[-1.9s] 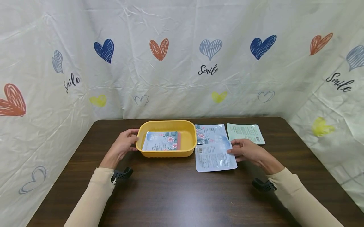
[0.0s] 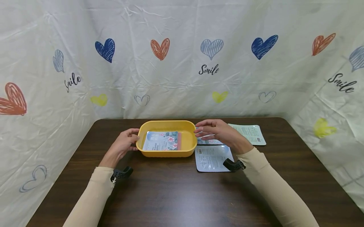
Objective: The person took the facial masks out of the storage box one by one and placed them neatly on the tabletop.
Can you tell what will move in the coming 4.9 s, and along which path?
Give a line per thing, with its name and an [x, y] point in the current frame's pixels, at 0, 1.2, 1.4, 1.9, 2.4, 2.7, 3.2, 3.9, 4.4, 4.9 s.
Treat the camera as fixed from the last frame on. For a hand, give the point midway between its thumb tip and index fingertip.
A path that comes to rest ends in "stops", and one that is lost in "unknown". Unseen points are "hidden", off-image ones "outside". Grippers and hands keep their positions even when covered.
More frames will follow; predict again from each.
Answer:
blue floral mask packet: [161, 141] [161, 141] [161, 141] [161, 141] [161, 141] [160, 140] [159, 139] [163, 137] [170, 135] [181, 132]
right hand: [202, 128] [182, 124] [179, 125] [176, 129] [176, 129] [176, 129] [173, 133] [177, 131] [185, 128] [197, 126]

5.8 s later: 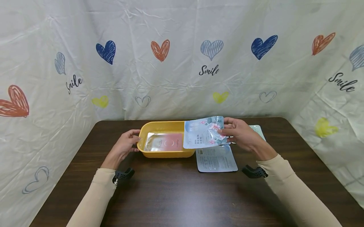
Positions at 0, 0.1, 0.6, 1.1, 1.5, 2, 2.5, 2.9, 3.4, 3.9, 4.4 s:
blue floral mask packet: [204, 132] [208, 133] [217, 138] [228, 142] [234, 145] [243, 145] [249, 153] [253, 157] [253, 156] [249, 156] [249, 156]
right hand: [222, 128] [225, 129] [234, 132] [246, 137] [254, 139] [263, 140] [272, 146] [275, 149] [276, 150] [271, 145] [242, 135]

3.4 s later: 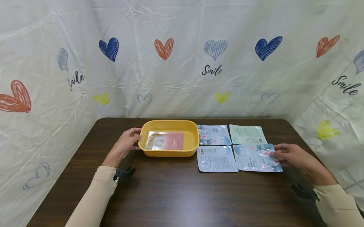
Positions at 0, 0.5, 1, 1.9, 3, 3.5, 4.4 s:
right hand: [278, 152] [272, 146] [244, 136] [214, 126] [187, 126] [182, 129] [180, 131]

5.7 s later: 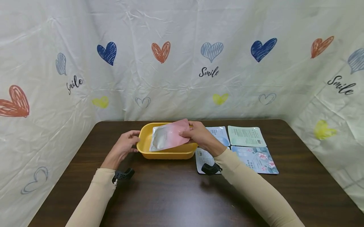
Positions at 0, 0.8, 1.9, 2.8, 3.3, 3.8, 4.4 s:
pink and silver mask packet: [170, 136] [199, 143] [218, 175] [226, 191] stops
right hand: [184, 130] [216, 135] [232, 168] [238, 178] [242, 177] stops

